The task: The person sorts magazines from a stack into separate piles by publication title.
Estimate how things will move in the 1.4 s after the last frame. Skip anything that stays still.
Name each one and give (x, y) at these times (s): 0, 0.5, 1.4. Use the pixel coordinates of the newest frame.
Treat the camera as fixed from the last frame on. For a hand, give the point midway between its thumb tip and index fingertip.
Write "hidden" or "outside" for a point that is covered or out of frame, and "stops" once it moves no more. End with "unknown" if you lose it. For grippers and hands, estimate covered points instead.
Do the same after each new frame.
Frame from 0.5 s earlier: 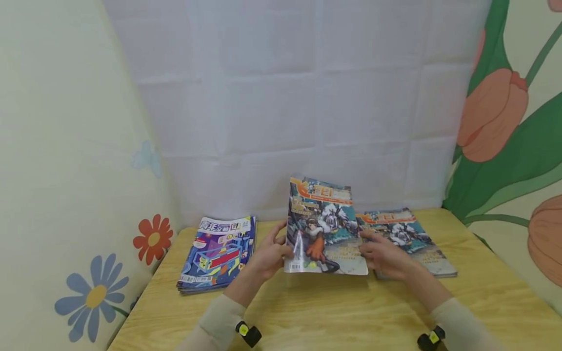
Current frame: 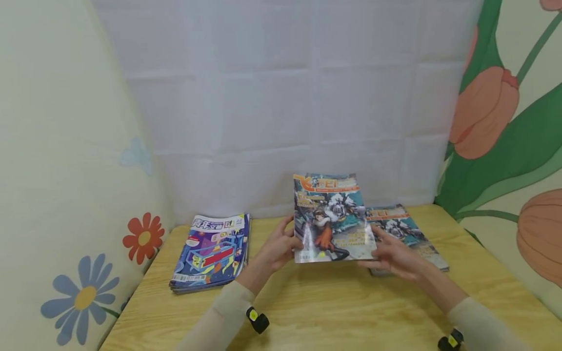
magazine with orange title and teal illustrated cover: (332, 217) (362, 217) hidden
left hand: (281, 228) (310, 228) unknown
right hand: (353, 237) (382, 239) unknown

